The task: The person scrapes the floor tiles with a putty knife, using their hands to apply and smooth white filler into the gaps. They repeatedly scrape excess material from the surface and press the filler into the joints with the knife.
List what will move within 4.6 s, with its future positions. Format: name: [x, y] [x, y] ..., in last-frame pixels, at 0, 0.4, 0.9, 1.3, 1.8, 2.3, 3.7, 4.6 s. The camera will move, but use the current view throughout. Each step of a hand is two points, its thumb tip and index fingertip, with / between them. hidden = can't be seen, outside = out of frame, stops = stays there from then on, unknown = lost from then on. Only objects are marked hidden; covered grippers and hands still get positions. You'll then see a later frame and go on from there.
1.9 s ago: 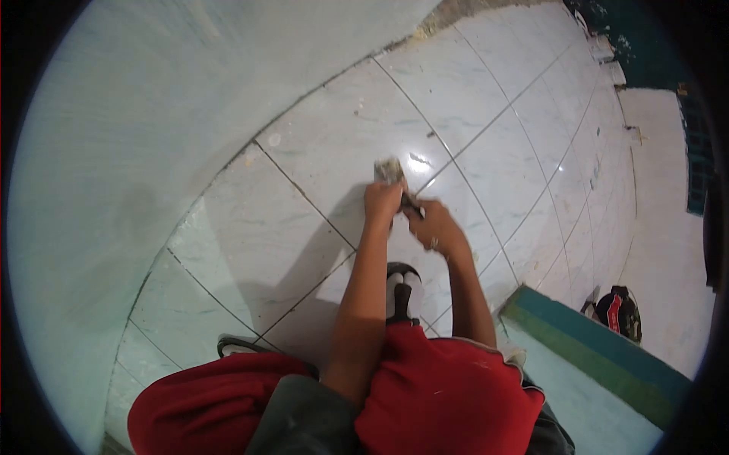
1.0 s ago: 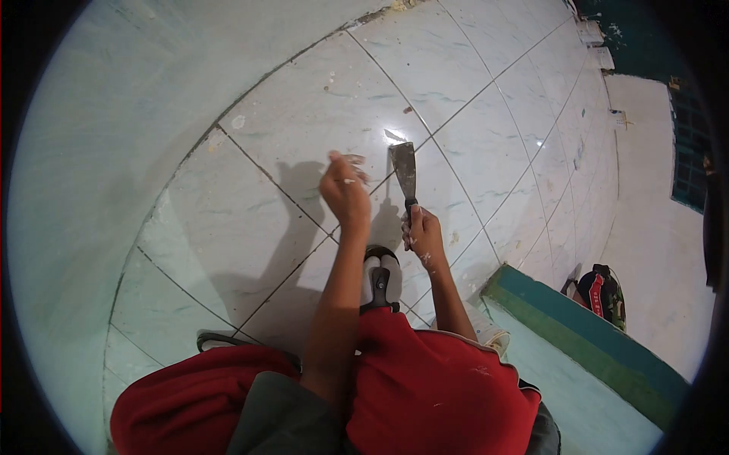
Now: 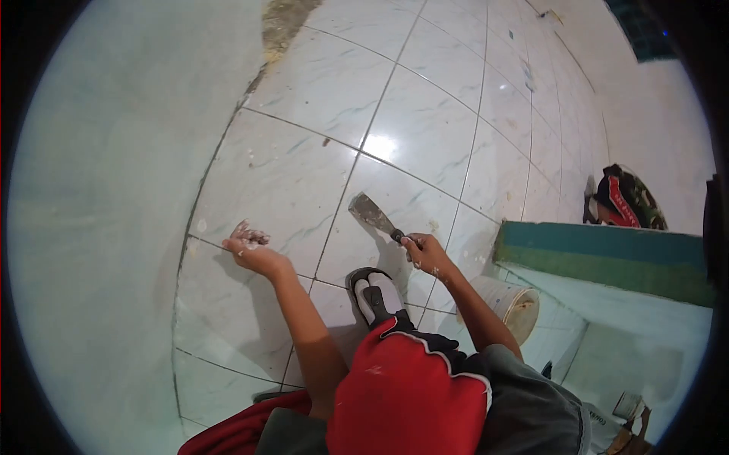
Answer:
metal putty knife with black handle: [384, 224] [367, 199] [353, 195] [342, 189] [336, 192] [331, 189] [298, 196] [258, 168]
left hand: [222, 243]/[246, 221] [218, 244]/[233, 226] [227, 245]/[250, 230] [353, 195]/[354, 215] [341, 188]/[347, 198] [343, 188]/[348, 193] [310, 193]/[315, 199] [269, 169]/[276, 179]
right hand: [402, 239]/[402, 253] [397, 234]/[385, 208] [387, 231]/[376, 201] [373, 221]/[363, 200] [369, 228]/[368, 225] [360, 219]/[361, 212] [325, 217]/[326, 214] [276, 189]/[278, 188]

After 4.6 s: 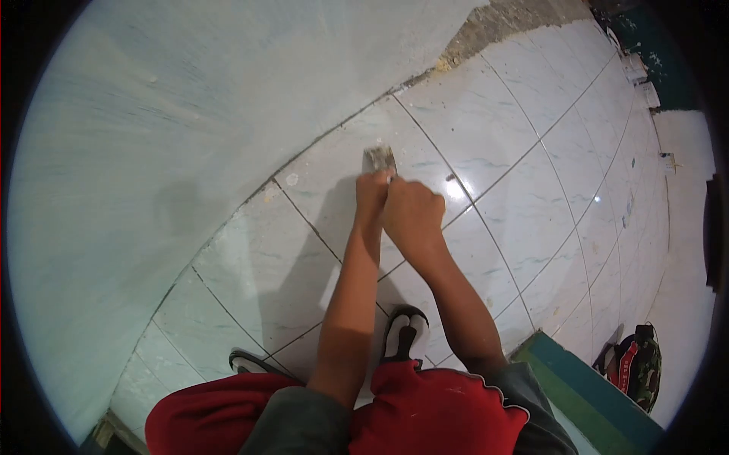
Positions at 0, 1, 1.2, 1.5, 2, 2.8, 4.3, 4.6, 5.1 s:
metal putty knife with black handle: [385, 167] [389, 154] [388, 161] [389, 162] [399, 169] [414, 171] [412, 176] [395, 201] [365, 261]
left hand: [391, 172]/[391, 184] [400, 162]/[396, 177] [396, 163]/[393, 179] [396, 160]/[393, 177] [403, 170]/[400, 187] [422, 182]/[415, 192] [419, 192]/[412, 199] [399, 202]/[403, 214] [370, 261]/[379, 277]
right hand: [397, 202]/[398, 202] [398, 179]/[401, 182] [394, 186]/[394, 187] [396, 187]/[398, 191] [404, 191]/[409, 194] [428, 196]/[428, 201] [421, 206]/[427, 206] [412, 236]/[414, 236] [396, 300]/[397, 274]

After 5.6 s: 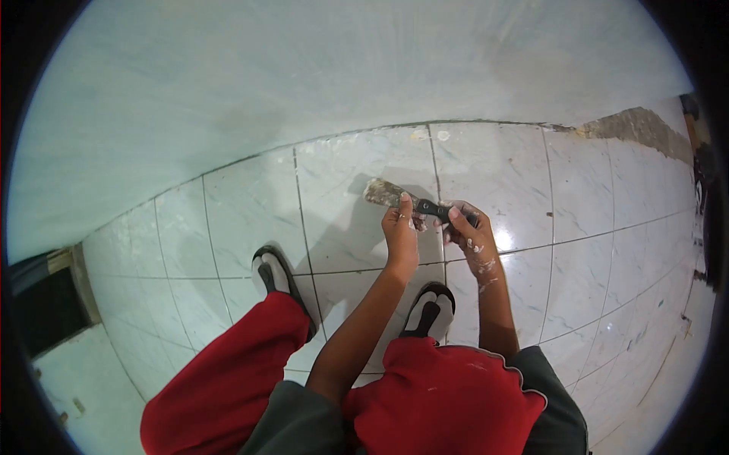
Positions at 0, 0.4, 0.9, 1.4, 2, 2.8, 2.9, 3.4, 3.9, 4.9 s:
metal putty knife with black handle: [408, 201] [490, 177] [498, 139] [495, 133] [498, 134] [489, 132] stops
left hand: [408, 195]/[418, 216] [472, 197]/[461, 209] [464, 178]/[468, 159] [453, 185]/[469, 177] [317, 218]/[345, 215] [421, 241]/[446, 236] [393, 241]/[424, 243] [388, 229]/[422, 228] [345, 243]/[367, 243] [380, 250]/[400, 249]
right hand: [452, 210]/[444, 208] [550, 164]/[531, 180] [538, 124]/[531, 142] [525, 121]/[520, 132] [529, 118]/[524, 130] [516, 109]/[512, 117] [512, 107]/[508, 116] [512, 111]/[507, 119] [522, 118]/[516, 126] [520, 119]/[516, 130]

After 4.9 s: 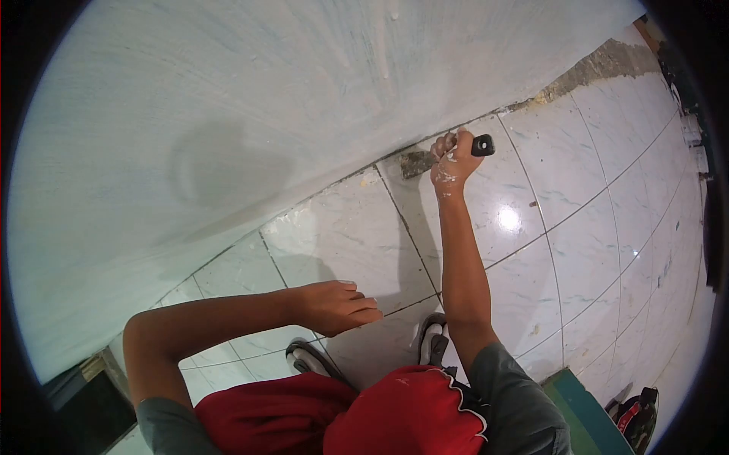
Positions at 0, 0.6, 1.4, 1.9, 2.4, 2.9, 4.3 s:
metal putty knife with black handle: [431, 159] [434, 162] [431, 156] [434, 154] [435, 154] [426, 163] [490, 260]
left hand: [357, 320]/[375, 314] [354, 324]/[378, 321] [357, 329]/[377, 324] [361, 332]/[381, 326] [363, 339]/[379, 333] [367, 351]/[389, 348] [393, 296]/[400, 295]
right hand: [462, 128]/[461, 143] [465, 130]/[465, 149] [463, 125]/[459, 139] [456, 123]/[457, 135] [457, 124]/[458, 133] [459, 130]/[450, 136] [473, 271]/[482, 256]

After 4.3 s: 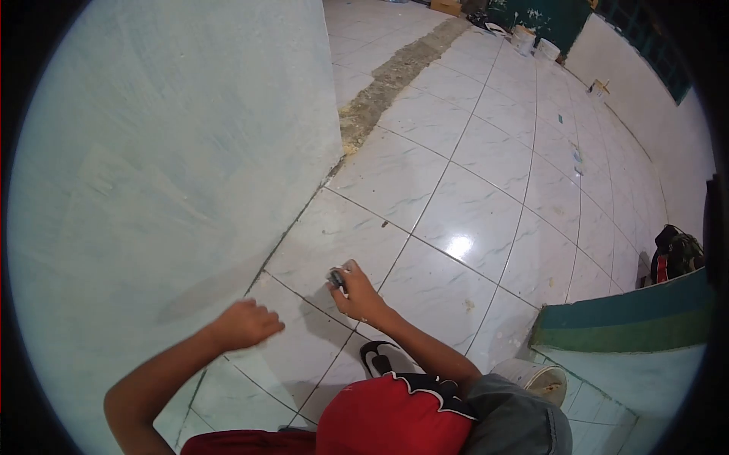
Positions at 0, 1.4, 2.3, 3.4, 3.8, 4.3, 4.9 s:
metal putty knife with black handle: [337, 280] [293, 295] [275, 295] [266, 294] [266, 289] stops
left hand: [270, 332]/[275, 329] [295, 294]/[310, 291] [281, 293]/[292, 294] [273, 291]/[276, 291] [281, 291]/[285, 292] [276, 291]/[280, 290] [273, 289]/[277, 287]
right hand: [328, 293]/[330, 281] [309, 308]/[302, 295] [280, 306]/[284, 307] [269, 304]/[275, 301] [272, 300]/[277, 296] stops

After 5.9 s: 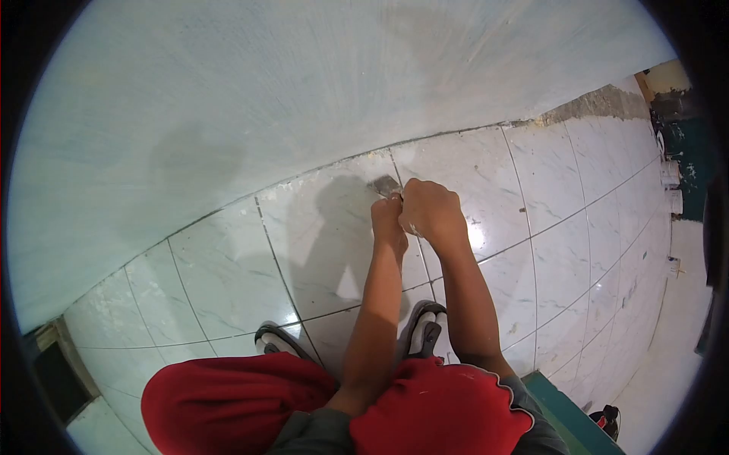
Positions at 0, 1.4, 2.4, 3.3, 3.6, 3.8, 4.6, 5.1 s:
metal putty knife with black handle: [393, 191] [537, 284] [562, 268] [507, 362] [502, 350] [503, 348] [501, 349] [509, 342]
left hand: [397, 190]/[404, 198] [510, 290]/[490, 300] [509, 301]/[482, 304] [517, 338]/[491, 343] [510, 348]/[493, 359] [505, 341]/[494, 354] [504, 343]/[494, 355] [510, 335]/[503, 347]
right hand: [409, 208]/[414, 201] [549, 293]/[551, 296] [571, 278]/[575, 286] [500, 372]/[498, 371] [490, 367]/[489, 364] [492, 367]/[489, 366] [490, 366]/[485, 364] [502, 358]/[495, 359]

